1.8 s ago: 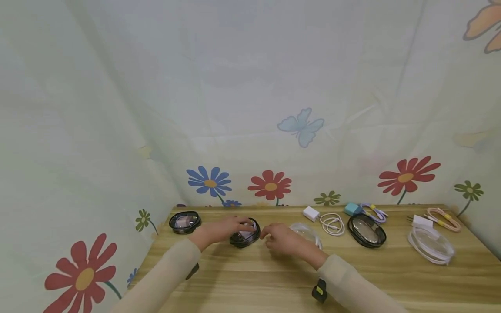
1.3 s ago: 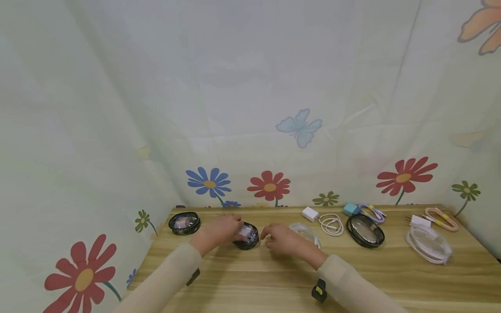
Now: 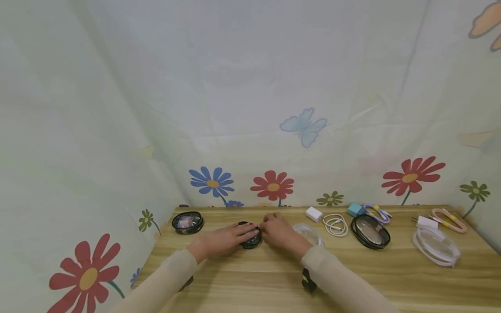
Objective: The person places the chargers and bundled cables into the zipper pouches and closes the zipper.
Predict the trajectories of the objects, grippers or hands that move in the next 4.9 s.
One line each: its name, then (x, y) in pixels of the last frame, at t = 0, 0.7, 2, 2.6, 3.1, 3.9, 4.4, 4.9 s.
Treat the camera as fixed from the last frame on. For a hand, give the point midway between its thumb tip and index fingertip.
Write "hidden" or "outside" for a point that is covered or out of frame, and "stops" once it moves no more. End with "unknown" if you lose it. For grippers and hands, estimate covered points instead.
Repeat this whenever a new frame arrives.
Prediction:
right hand: (256, 229) (257, 238) (260, 239) (260, 236) (258, 239) (261, 239) (257, 245) (262, 234)

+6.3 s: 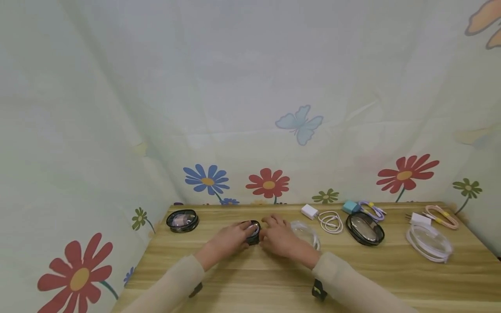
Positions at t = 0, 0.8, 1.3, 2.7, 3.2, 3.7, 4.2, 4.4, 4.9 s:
small black-rimmed clear zipper pouch: (250, 232) (237, 220) (235, 216) (229, 216) stops
small white-rimmed clear zipper pouch: (304, 236) (302, 236) (301, 236) (303, 238) (306, 239) (294, 241) (294, 241) (292, 239) (291, 236)
left hand: (249, 234) (238, 220) (237, 216) (280, 227) (306, 235) (293, 243) (291, 236) (289, 240) (295, 232)
right hand: (256, 240) (271, 230) (279, 226) (316, 216) (319, 217) (318, 217) (318, 217) (317, 219) (315, 220)

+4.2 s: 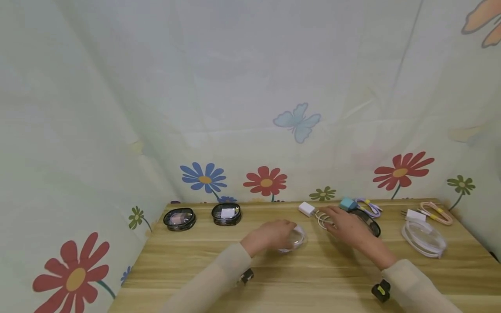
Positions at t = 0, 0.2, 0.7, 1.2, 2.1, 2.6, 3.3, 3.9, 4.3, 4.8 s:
coiled white cable: (326, 221) (327, 220) (326, 219) (328, 218) (328, 218) (326, 222) (324, 221) (323, 227) (323, 228) (320, 230)
left hand: (289, 233) (287, 237) (292, 229) (292, 232) (278, 221) (283, 222) (286, 222) stops
right hand: (315, 214) (314, 216) (313, 218) (305, 228) (299, 234) (307, 219) (317, 223) (315, 226) stops

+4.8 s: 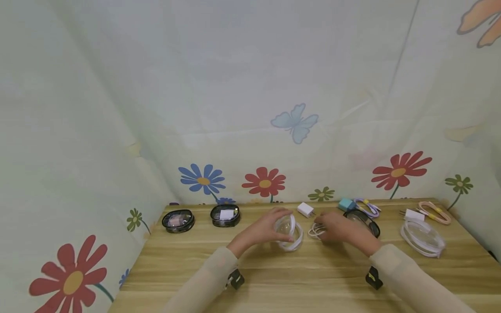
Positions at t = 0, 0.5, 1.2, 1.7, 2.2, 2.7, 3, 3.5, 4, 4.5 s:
coiled white cable: (319, 230) (318, 234) (320, 234) (314, 229) (299, 229) (292, 232) (291, 233) stops
right hand: (312, 228) (312, 235) (313, 235) (307, 228) (291, 227) (282, 232) (280, 232) (286, 232) (284, 232) (289, 234)

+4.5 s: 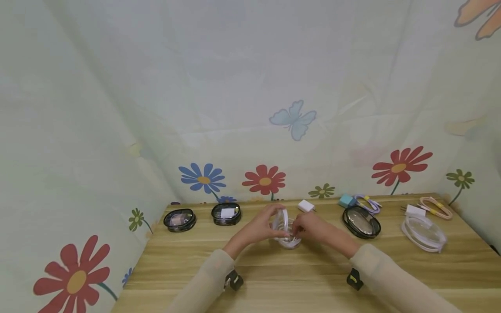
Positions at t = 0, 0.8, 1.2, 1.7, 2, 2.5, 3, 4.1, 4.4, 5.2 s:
white charger block: (306, 206) (305, 207) (303, 206) (303, 206) (305, 207) (311, 213) (310, 222) (293, 234) (292, 231) (291, 229)
right hand: (290, 232) (298, 205) (295, 206) (296, 207) (297, 208) (301, 213) (301, 220) (289, 233) (286, 228) (282, 228)

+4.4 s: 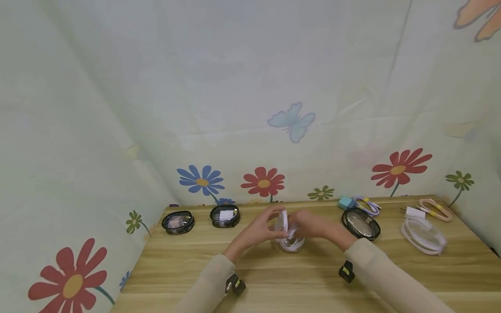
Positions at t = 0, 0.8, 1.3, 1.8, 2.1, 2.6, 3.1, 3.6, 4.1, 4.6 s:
left hand: (281, 219) (282, 219) (283, 220) (294, 227) (299, 234) (287, 223) (291, 233) (284, 240) (292, 236) (292, 235)
right hand: (285, 230) (282, 230) (282, 229) (300, 219) (303, 219) (303, 218) (301, 218) (293, 229) (295, 234) (299, 236)

